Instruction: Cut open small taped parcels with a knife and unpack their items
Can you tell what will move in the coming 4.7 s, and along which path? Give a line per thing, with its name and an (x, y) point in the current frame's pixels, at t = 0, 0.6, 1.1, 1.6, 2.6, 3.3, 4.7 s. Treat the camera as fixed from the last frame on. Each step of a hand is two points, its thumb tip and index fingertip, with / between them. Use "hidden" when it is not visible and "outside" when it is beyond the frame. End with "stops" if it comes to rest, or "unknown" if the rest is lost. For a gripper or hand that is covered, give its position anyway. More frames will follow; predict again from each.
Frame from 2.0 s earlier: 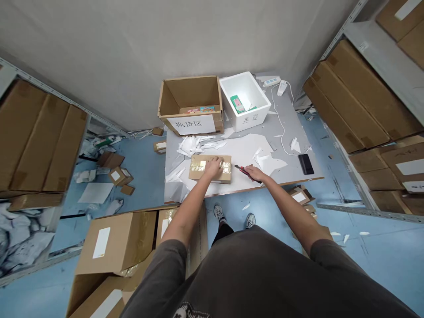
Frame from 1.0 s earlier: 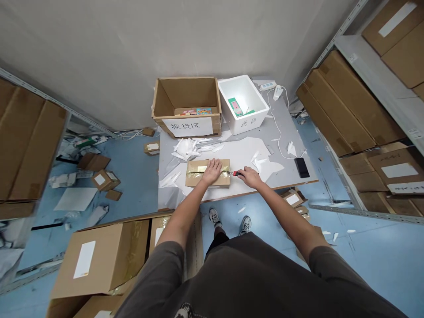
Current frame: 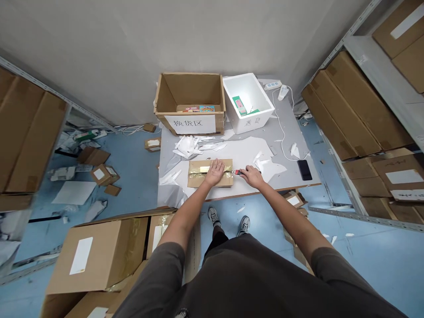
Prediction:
small taped cardboard parcel: (210, 173) (210, 173) (211, 173) (210, 173) (217, 175) (210, 174) (199, 182)
red and black utility knife: (240, 172) (239, 171) (239, 170) (245, 171) (269, 172) stops
left hand: (223, 171)/(225, 163) (224, 171)/(225, 163) (223, 171)/(225, 164) (224, 171)/(224, 164) (223, 162)/(219, 160) (199, 182)/(203, 172) (210, 196)/(206, 195)
right hand: (240, 174)/(239, 171) (240, 174)/(239, 170) (239, 172)/(239, 168) (244, 174)/(245, 170) (247, 173)/(244, 169) (211, 178)/(220, 166) (211, 169)/(209, 168)

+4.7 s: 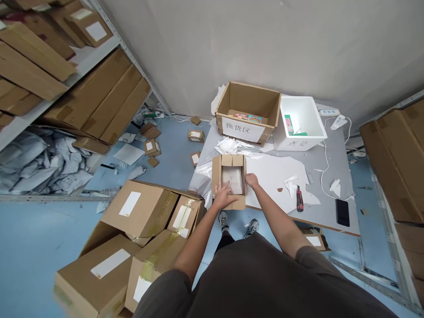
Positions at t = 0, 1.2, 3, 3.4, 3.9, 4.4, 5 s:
small taped cardboard parcel: (230, 181) (236, 177) (235, 174) (236, 175) (226, 172) (224, 169) (219, 168)
cream illustrated book: (232, 179) (232, 179) hidden (232, 174) (232, 171) (276, 183) (276, 186)
translucent plastic wrapping bag: (232, 179) (232, 179) hidden (233, 177) (233, 174) (274, 186) (271, 192)
left hand: (237, 197)/(233, 195) (238, 198)/(236, 196) (236, 200)/(236, 198) (237, 198)/(236, 197) (235, 195)/(222, 178) (229, 191)/(225, 189) (261, 197)/(262, 192)
right hand: (245, 173)/(242, 172) (233, 166)/(230, 155) unknown

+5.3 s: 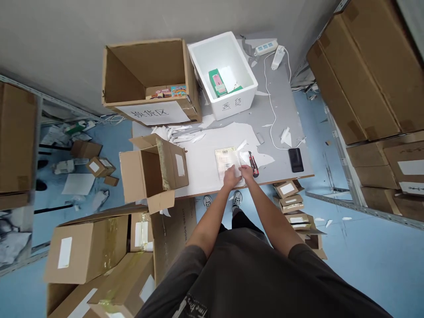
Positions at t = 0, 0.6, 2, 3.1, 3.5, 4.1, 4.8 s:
cream illustrated book: (227, 163) (231, 162) (227, 162) (201, 135) (207, 143) (201, 141) (208, 142)
translucent plastic wrapping bag: (229, 170) (218, 170) hidden hidden hidden hidden hidden
left hand: (240, 177)/(235, 166) (197, 182)/(194, 174) (221, 170)/(219, 170) (202, 174)/(204, 160) (185, 173)/(190, 155) (184, 176)/(190, 156) (198, 174)/(197, 150)
right hand: (236, 166)/(238, 167) (233, 172)/(237, 168) (229, 170)/(231, 168) (207, 188)/(205, 167) (205, 174)/(212, 161) (205, 181)/(210, 158) (221, 178)/(220, 167)

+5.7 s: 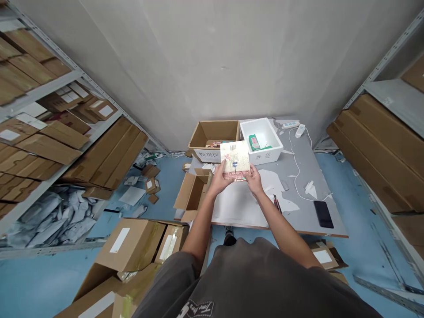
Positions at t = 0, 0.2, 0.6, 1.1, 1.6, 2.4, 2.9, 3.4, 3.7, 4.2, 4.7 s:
small taped cardboard parcel: (193, 193) (193, 193) (193, 193) (193, 193) (193, 193) (193, 193) (193, 193) (193, 193) (193, 193) (200, 194) (204, 184)
cream illustrated book: (236, 161) (229, 150) (223, 129) (228, 144) stops
translucent plastic wrapping bag: hidden hidden hidden hidden hidden (245, 208) (238, 190) (187, 185) (201, 192) (203, 196) (207, 190)
left hand: (234, 179)/(225, 159) (225, 168)/(219, 149) (213, 143)/(210, 129) (213, 145)/(212, 135) (224, 163)/(222, 152) (229, 214)/(231, 208) (227, 201)/(232, 192) (180, 198)/(186, 190) (200, 207)/(202, 194) (190, 218)/(192, 213) (196, 209)/(198, 209)
right hand: (243, 170)/(244, 162) (229, 156)/(234, 144) (215, 144)/(215, 129) (222, 146)/(223, 133) (239, 166)/(240, 153) (252, 216)/(253, 211) (230, 200)/(229, 198) (179, 200)/(178, 193) (201, 206)/(201, 193) (204, 220)/(207, 209) (213, 211)/(214, 208)

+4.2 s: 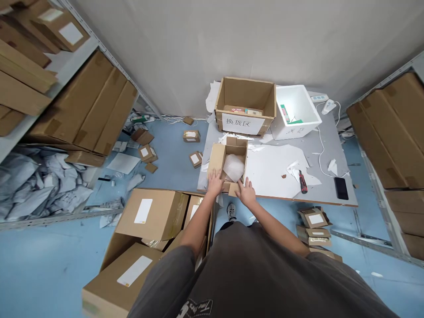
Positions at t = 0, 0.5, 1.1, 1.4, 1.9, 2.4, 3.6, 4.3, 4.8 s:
small taped cardboard parcel: (229, 165) (239, 154) (351, 185) (419, 248) hidden hidden hidden hidden hidden
translucent plastic wrapping bag: (233, 167) (243, 162) (354, 196) outside hidden hidden hidden hidden hidden
larger cardboard parcel with yellow tape: (125, 280) (125, 280) (125, 280) (125, 280) (125, 280) (125, 280) (145, 264) (107, 249) (218, 158)
left hand: (222, 188)/(224, 184) (235, 181)/(237, 180) (336, 209)/(340, 211) (396, 256)/(399, 260) (384, 236)/(399, 231) (261, 220)/(256, 205) (163, 300)/(137, 311) (138, 316)/outside (239, 208)/(225, 193)
right hand: (237, 191)/(238, 181) (251, 183)/(252, 179) (348, 222)/(352, 220) (407, 279)/(413, 278) (407, 260)/outside (298, 201)/(301, 186) (161, 295)/(144, 292) (145, 301)/(112, 300) (249, 203)/(244, 185)

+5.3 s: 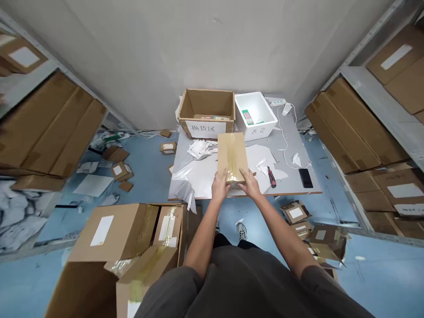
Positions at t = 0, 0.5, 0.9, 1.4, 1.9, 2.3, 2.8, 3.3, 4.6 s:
larger cardboard parcel with yellow tape: (233, 157) (232, 160) (235, 161) (237, 175) (235, 158) (237, 157) (233, 176) (229, 160) (229, 160)
left hand: (229, 185)/(226, 168) (225, 188)/(222, 172) (230, 185)/(221, 170) (223, 163)/(215, 150) (230, 169)/(227, 159) (230, 178)/(228, 164) (225, 157)/(217, 149) (222, 169)/(219, 160) (225, 156)/(219, 144)
right hand: (237, 184)/(239, 168) (239, 188)/(242, 174) (239, 186)/(243, 173) (240, 160)/(251, 145) (242, 170)/(244, 158) (244, 176)/(243, 164) (239, 156)/(241, 149) (238, 164)/(238, 156) (238, 151)/(239, 143)

